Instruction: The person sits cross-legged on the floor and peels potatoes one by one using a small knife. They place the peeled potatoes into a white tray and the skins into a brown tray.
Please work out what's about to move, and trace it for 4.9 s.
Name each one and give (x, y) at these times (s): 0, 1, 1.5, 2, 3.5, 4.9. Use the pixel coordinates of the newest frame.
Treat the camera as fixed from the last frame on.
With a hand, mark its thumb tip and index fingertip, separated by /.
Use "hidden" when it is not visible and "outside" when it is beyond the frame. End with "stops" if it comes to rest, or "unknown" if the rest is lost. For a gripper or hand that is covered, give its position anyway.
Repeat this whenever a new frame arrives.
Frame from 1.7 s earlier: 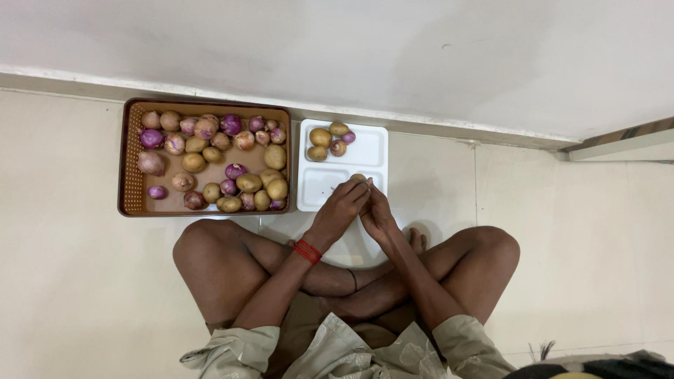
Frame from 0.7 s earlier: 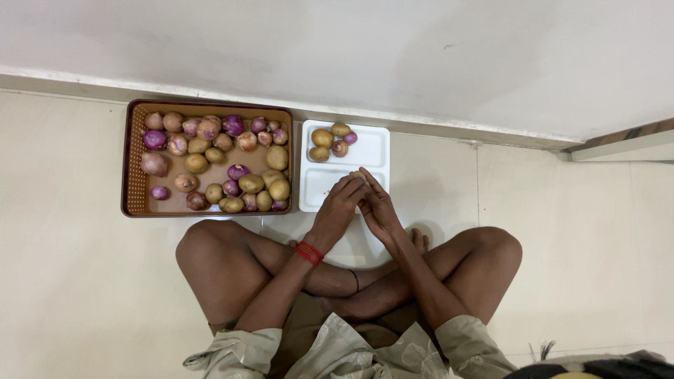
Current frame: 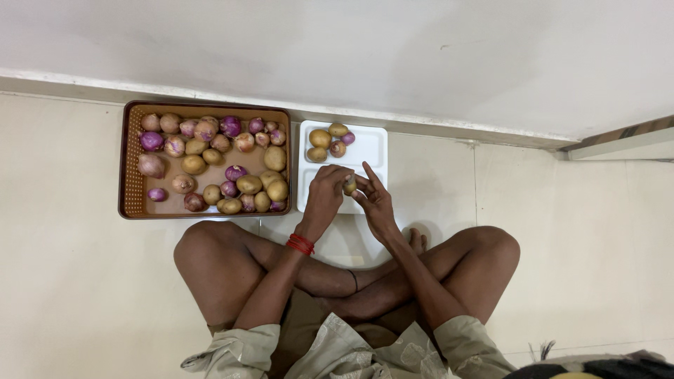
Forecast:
small yellow-brown potato: (350, 186) (360, 180) (358, 184) (367, 187) (359, 185) (354, 189)
small grey peeling knife: (347, 181) (338, 178) (321, 171) (364, 182) (355, 184) (350, 183)
left hand: (344, 180)/(351, 172) (354, 182)/(346, 168) (325, 169)/(320, 169) (358, 198)/(364, 172) (349, 198)/(354, 177) (344, 192)/(349, 173)
right hand: (353, 194)/(364, 164) (372, 178)/(361, 172) (370, 181)/(360, 173) (369, 184)/(364, 176) (365, 188)/(358, 176) (354, 196)/(356, 182)

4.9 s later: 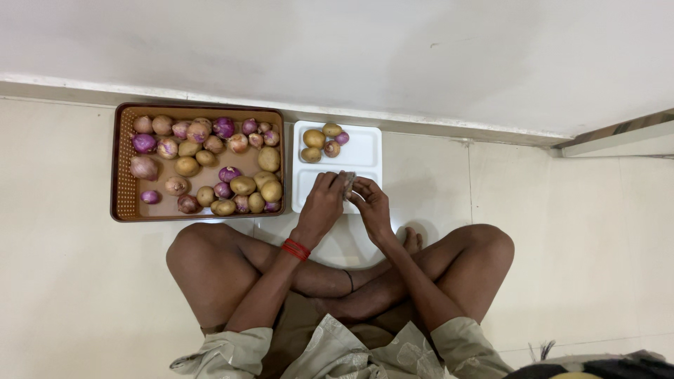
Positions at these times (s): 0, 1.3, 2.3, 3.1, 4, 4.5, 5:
left hand: (340, 190)/(345, 171) (344, 203)/(358, 184) (342, 192)/(357, 178) (342, 196)/(354, 176) (335, 172)/(339, 170) (344, 197)/(356, 182) (344, 194)/(352, 182)
right hand: (350, 195)/(352, 180) (359, 185)/(350, 176) (356, 181)/(353, 169) (355, 184)/(352, 169) (351, 188)/(351, 169) (363, 180)/(353, 178) (362, 181)/(350, 175)

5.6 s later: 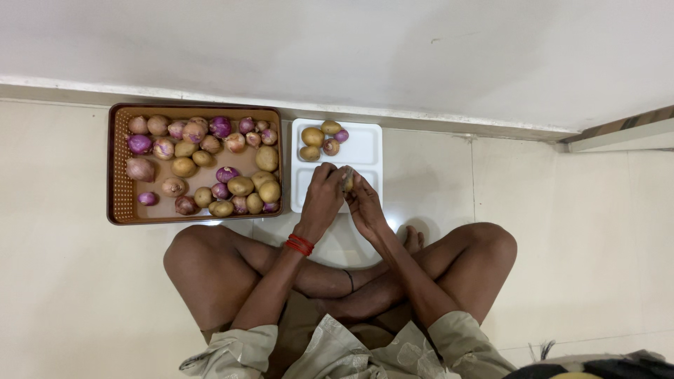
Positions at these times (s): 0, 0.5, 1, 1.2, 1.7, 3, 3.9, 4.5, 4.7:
left hand: (342, 182)/(348, 168) (333, 173)/(339, 165) (341, 192)/(355, 178) (338, 176)/(343, 169) (339, 180)/(347, 168) (344, 183)/(348, 173) (342, 182)/(350, 171) (353, 199)/(364, 184) (341, 180)/(346, 169)

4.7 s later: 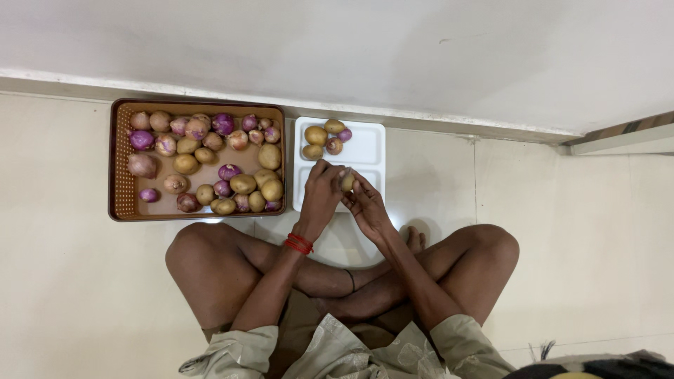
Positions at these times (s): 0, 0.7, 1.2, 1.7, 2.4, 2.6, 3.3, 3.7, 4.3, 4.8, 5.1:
small yellow-brown potato: (348, 182) hidden hidden (347, 178) (355, 180) (351, 181) (351, 179) (346, 178) (348, 177) (351, 177) (359, 174)
small grey peeling knife: (342, 177) (348, 177) (344, 178) (341, 179) (351, 182) (346, 177) (346, 174) (342, 174) (344, 177) (341, 179) (350, 193)
left hand: (340, 180)/(345, 170) (340, 197)/(352, 181) (344, 198)/(350, 192) (336, 173)/(339, 168) (343, 196)/(360, 181) (342, 183)/(351, 172) (342, 181)/(350, 168) (335, 177)/(343, 164) (340, 190)/(349, 173) (336, 176)/(342, 169) (348, 192)/(352, 184)
right hand: (357, 183)/(348, 172) (349, 192)/(357, 162) (350, 196)/(358, 165) (350, 185)/(349, 168) (361, 180)/(352, 174) (361, 179)/(350, 177) (354, 178)/(349, 165) (346, 185)/(359, 156) (351, 188)/(371, 156) (354, 182)/(354, 166) (367, 174)/(362, 167)

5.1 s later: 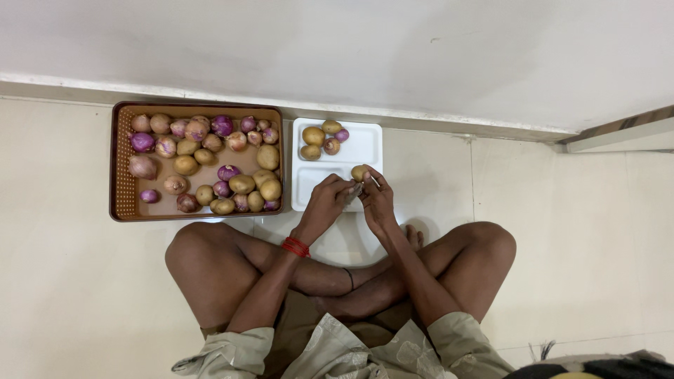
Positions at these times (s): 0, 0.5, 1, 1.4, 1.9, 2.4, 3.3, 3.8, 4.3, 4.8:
small grey peeling knife: (351, 193) (326, 176) (320, 176) (346, 177) (347, 174) (354, 175) (342, 170) (352, 179) stops
left hand: (349, 192)/(353, 184) (339, 179)/(330, 172) (320, 172)/(322, 167) (344, 181)/(345, 163) (345, 189)/(354, 170) (347, 197)/(360, 179) (342, 174)/(344, 166) (342, 193)/(358, 180) stops
right hand: (368, 174)/(362, 167) (365, 175)/(360, 166) (361, 177)/(359, 162) (359, 177)/(352, 170) (359, 177)/(352, 175) (360, 186)/(355, 175) (356, 181)/(352, 169) (359, 183)/(353, 172) stops

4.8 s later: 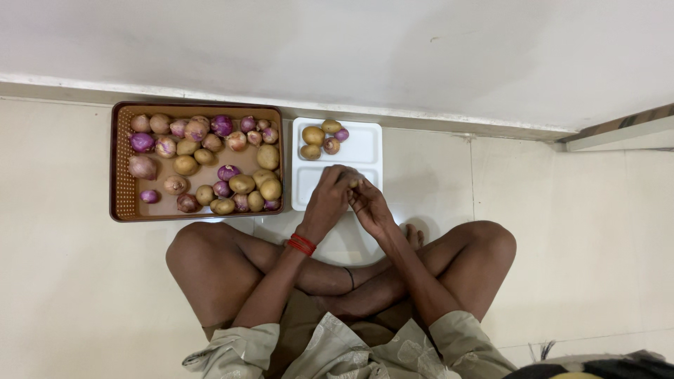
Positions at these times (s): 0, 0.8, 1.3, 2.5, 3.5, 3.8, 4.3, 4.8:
left hand: (346, 190)/(355, 177) (344, 197)/(356, 178) (343, 195)/(356, 175) (337, 172)/(339, 158) (343, 181)/(353, 165) (338, 178)/(347, 162) stops
right hand: (360, 181)/(353, 176) (356, 185)/(361, 168) (355, 184)/(366, 168) (366, 170)/(354, 164) (349, 184)/(366, 152) (350, 185)/(371, 151) (348, 189)/(370, 155) (365, 174)/(353, 167)

